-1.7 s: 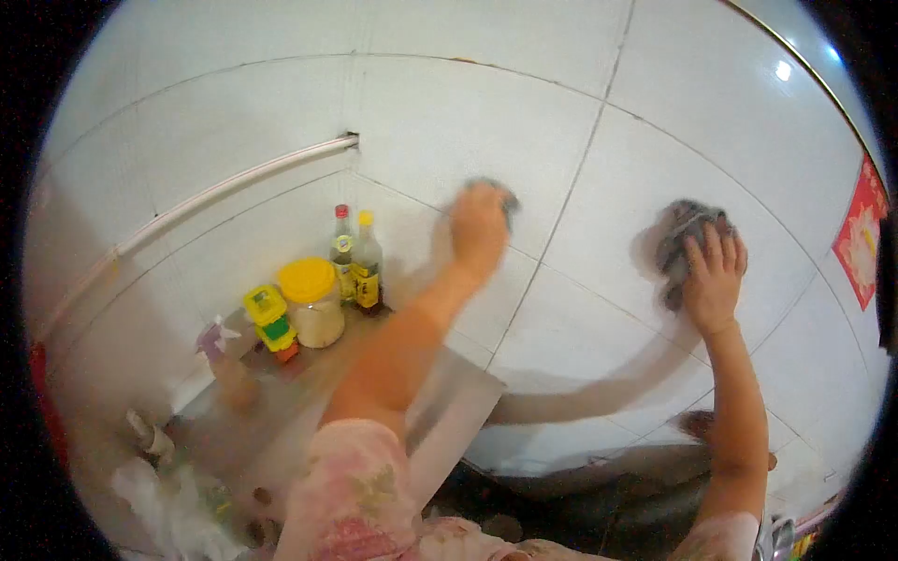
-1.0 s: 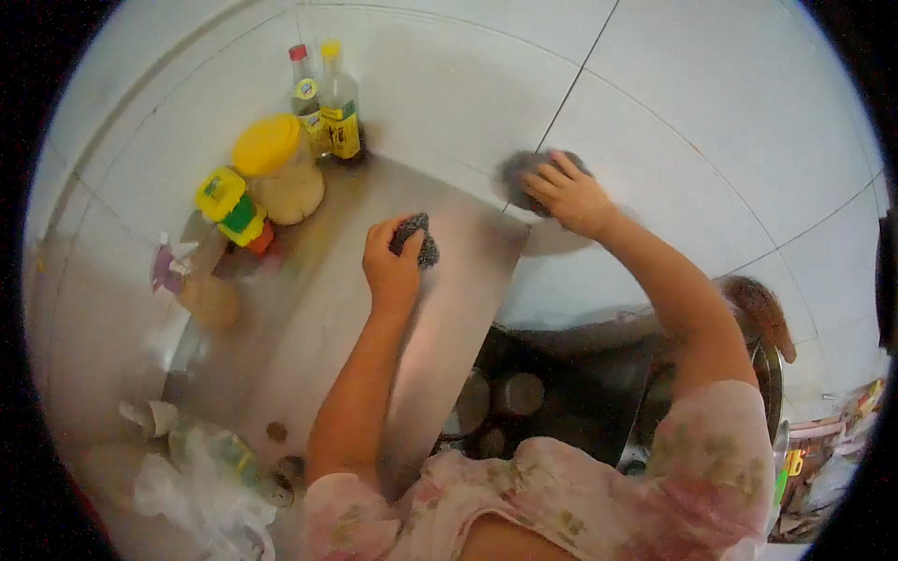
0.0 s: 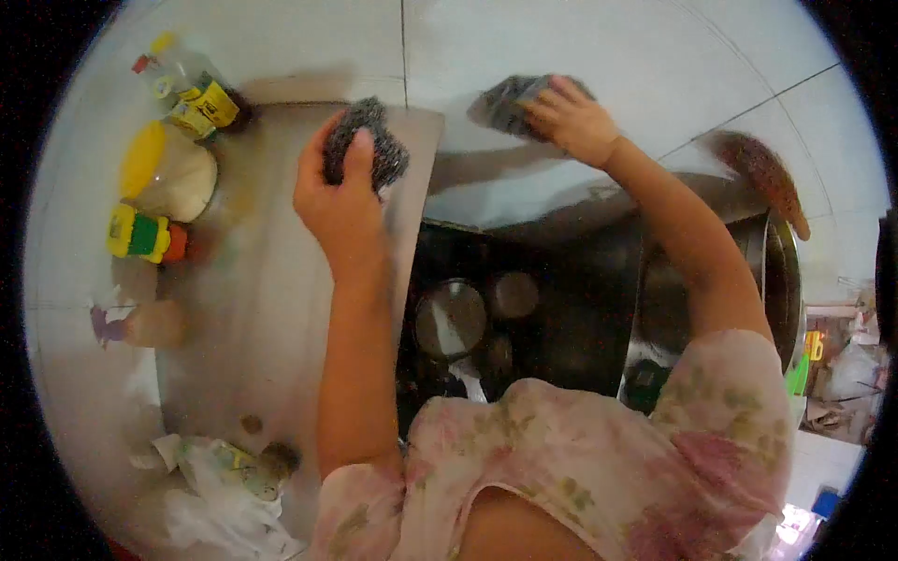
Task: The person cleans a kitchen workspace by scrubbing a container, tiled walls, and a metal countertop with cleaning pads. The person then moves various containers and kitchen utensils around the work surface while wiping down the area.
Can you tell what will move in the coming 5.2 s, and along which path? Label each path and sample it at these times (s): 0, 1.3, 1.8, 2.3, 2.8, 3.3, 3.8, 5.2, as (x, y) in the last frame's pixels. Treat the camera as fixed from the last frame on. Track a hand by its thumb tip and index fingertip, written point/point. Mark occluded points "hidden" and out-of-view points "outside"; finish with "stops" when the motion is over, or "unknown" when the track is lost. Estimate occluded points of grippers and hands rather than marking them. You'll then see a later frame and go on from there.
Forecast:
steel wool scrubber: (368, 144) (464, 225) (436, 205) (425, 227) (483, 186) (529, 134) (554, 139) (545, 173)
gray cleaning cloth: (525, 107) (570, 112) (523, 108) (465, 147) (575, 188) (592, 204) (588, 197) (579, 190)
left hand: (361, 134)/(346, 118) (464, 219)/(449, 210) (432, 202)/(419, 193) (418, 227)/(413, 216) (485, 187)/(482, 184) (531, 142)/(540, 140) (554, 145)/(556, 135) (541, 181)/(545, 176)
right hand: (544, 131)/(527, 116) (567, 130)/(564, 116) (518, 141)/(518, 128) (475, 188)/(476, 176) (570, 202)/(581, 196) (587, 209)/(601, 203) (579, 207)/(596, 197) (574, 200)/(588, 191)

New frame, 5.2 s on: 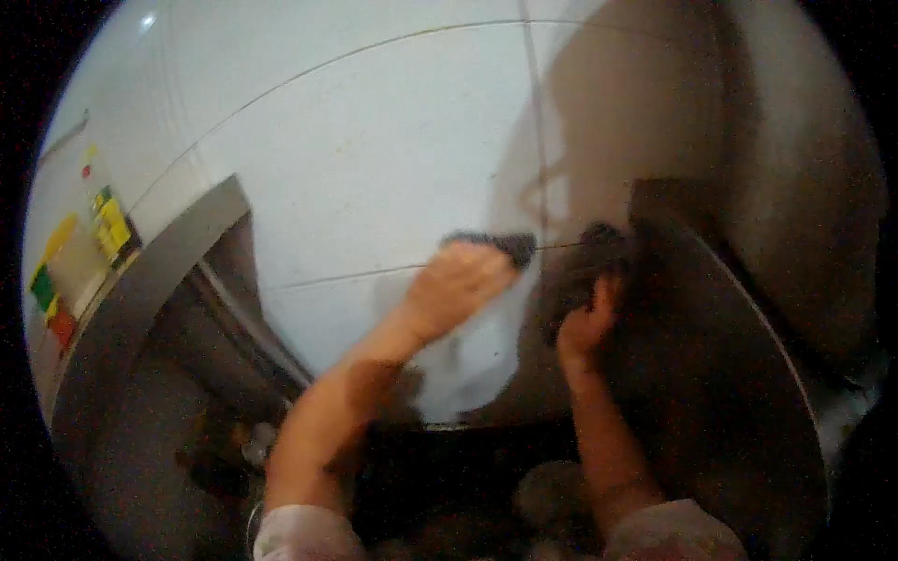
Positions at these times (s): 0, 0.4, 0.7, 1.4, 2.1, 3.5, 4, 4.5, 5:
steel wool scrubber: (494, 250) (327, 312) (305, 222) (453, 369) (340, 112) (321, 366) (402, 307) (516, 213) (524, 145)
gray cleaning cloth: (586, 273) (600, 272) (615, 264) (616, 258) (584, 265) (120, 207) stops
left hand: (493, 267)/(498, 256) (358, 331)/(331, 302) (355, 247)/(324, 208) (485, 403)/(462, 363) (412, 184)/(377, 117) (293, 382)/(309, 353) (334, 373)/(342, 331) (249, 305)/(244, 306) (250, 309)/(249, 310)
right hand: (587, 294)/(599, 264) (595, 285)/(613, 249) (609, 292)/(623, 254) (608, 290)/(615, 253) (562, 301)/(577, 266) (127, 199)/(115, 153) (424, 305)/(427, 272) (523, 217)/(508, 196) (544, 168)/(524, 129)

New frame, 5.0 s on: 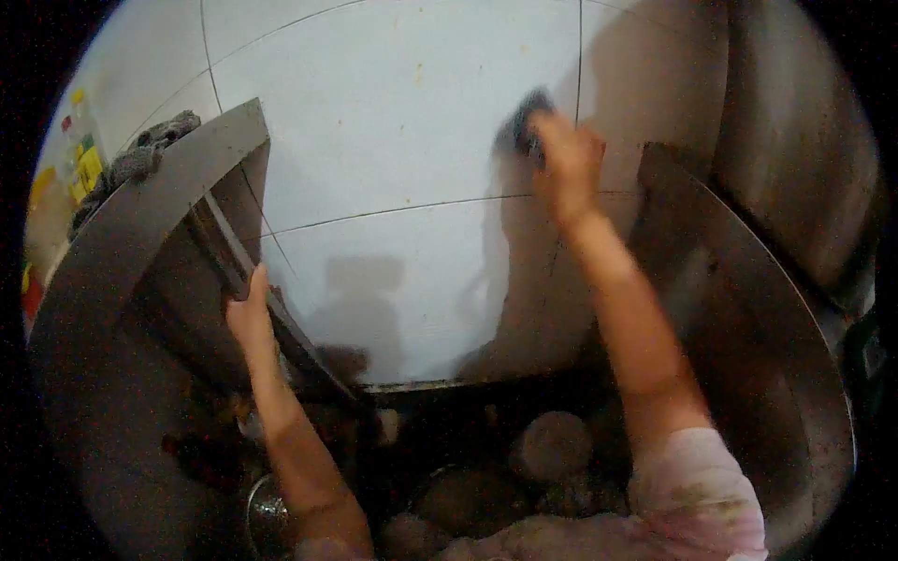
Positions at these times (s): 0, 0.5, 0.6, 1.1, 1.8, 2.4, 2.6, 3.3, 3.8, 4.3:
steel wool scrubber: (530, 126) (527, 68) (526, 110) (478, 90) (464, 15) (397, 1) (360, 49) (402, 14) (332, 43) (281, 154)
right hand: (544, 146)/(533, 114) (544, 102)/(535, 71) (533, 141)/(523, 120) (502, 91)/(492, 74) (470, 44)/(464, 38) (417, 21)/(409, 11) (392, 40)/(386, 36) (422, 38)/(414, 30) (343, 77)/(343, 71) (299, 162)/(301, 159)

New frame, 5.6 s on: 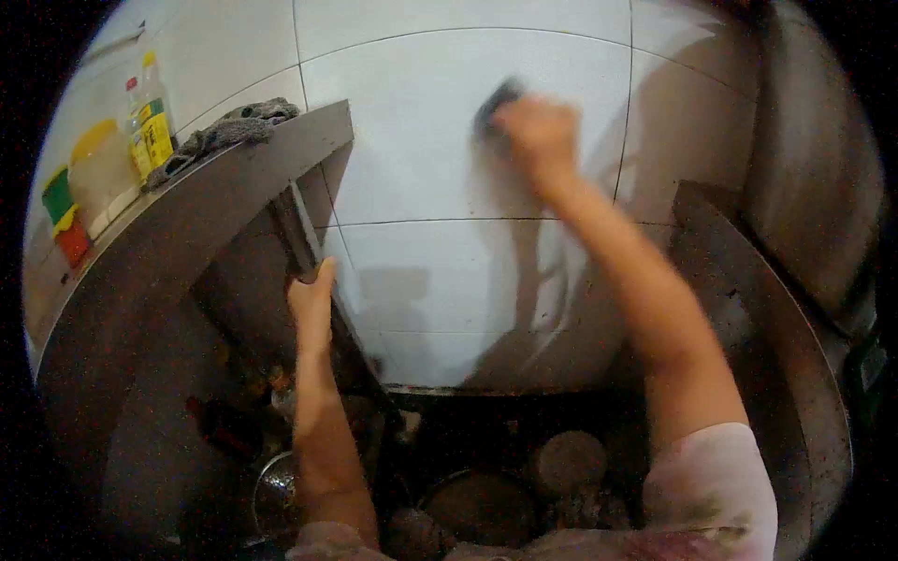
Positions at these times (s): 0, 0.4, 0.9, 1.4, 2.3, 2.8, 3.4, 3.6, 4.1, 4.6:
steel wool scrubber: (498, 114) (478, 106) (618, 215) (605, 245) (471, 266) (372, 243) (102, 215) (63, 274) stops
gray cleaning cloth: (224, 136) (224, 136) (224, 136) (224, 136) (224, 136) (224, 136) (224, 136) (210, 154) (440, 140) (558, 33)
left hand: (331, 260)/(320, 263) (329, 265)/(320, 267) (331, 264)/(319, 267) (332, 263)/(317, 267) (335, 270)/(319, 270) (334, 271)/(324, 272) stops
right hand: (502, 139)/(501, 133) (489, 136)/(488, 131) (611, 230)/(619, 205) (603, 243)/(606, 237) (481, 271)/(476, 262) (393, 246)/(390, 239) (85, 142)/(135, 93) (183, 163)/(214, 156) (423, 183)/(398, 149) (543, 47)/(537, 1)

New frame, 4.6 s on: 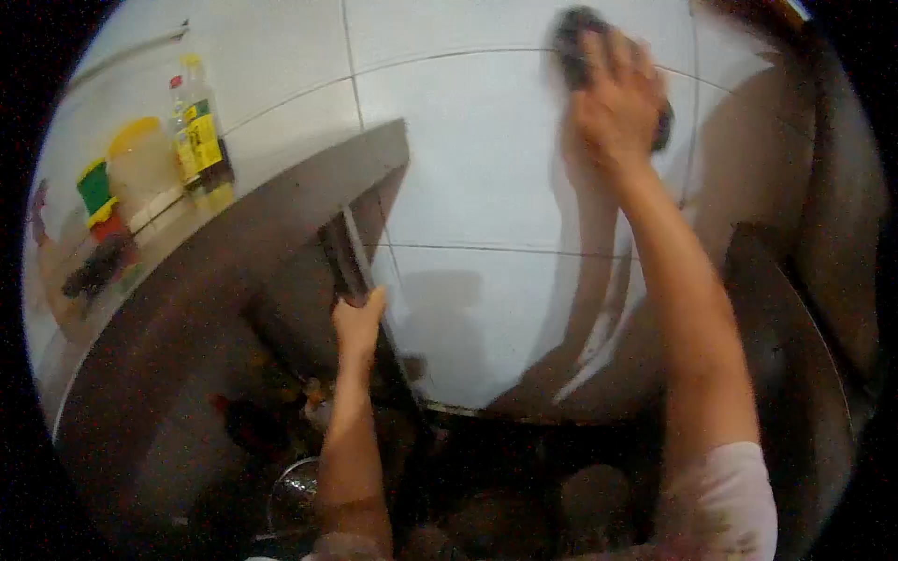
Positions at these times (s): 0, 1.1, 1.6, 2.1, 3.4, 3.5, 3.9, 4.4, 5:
steel wool scrubber: (97, 266) (97, 266) (97, 266) (97, 266) (150, 320) (140, 303) (179, 278) stops
gray cleaning cloth: (603, 70) (482, 56) (452, 111) (371, 239) hidden hidden hidden hidden hidden
small glass jar with a utensil in it: hidden hidden hidden hidden hidden hidden hidden (222, 177) (245, 165)
small round brown piece: hidden hidden hidden hidden hidden hidden (65, 394) (291, 171) (295, 179)
left hand: (381, 291)/(369, 291) (398, 279)/(394, 292) (525, 421)/(509, 392) unknown
right hand: (589, 82)/(585, 38) (503, 59)/(463, 39) (476, 95)/(455, 64) (305, 236)/(294, 189) (78, 364)/(89, 291) unknown

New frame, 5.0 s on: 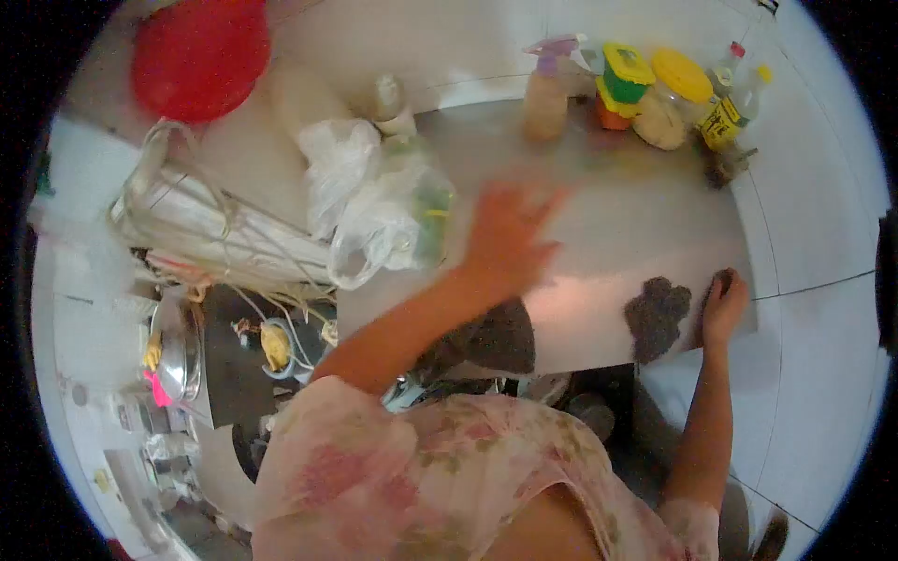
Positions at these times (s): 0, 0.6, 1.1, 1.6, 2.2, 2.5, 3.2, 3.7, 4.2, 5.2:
steel wool scrubber: (657, 317) (657, 317) (657, 317) (657, 317) (657, 317) (668, 314) (473, 237) (526, 340) (511, 334) (518, 166)
small round brown piece: (723, 280) (724, 282) (728, 280) (730, 280) (729, 281) (728, 282) (718, 282) (663, 284) (653, 246) hidden
white plastic bag with contents: (382, 201) (404, 202) (646, 163) (699, 40) hidden hidden hidden (681, 67) stops
left hand: (552, 246)/(560, 184) (413, 204)/(403, 185) (671, 142)/(660, 128) (727, 20)/(714, 12) (752, 84)/(750, 42) (672, 342)/(685, 322) (490, 248)/(493, 224) (527, 369)/(545, 342) (510, 365)/(528, 336) (519, 148)/(516, 138)
right hand: (720, 280)/(729, 271) (720, 281)/(730, 271) (724, 282)/(735, 273) (727, 282)/(737, 274) (725, 280)/(734, 274) (723, 280)/(732, 272) (713, 282)/(721, 271) (653, 287)/(665, 273) (644, 248)/(650, 242) (609, 53)/(606, 44)

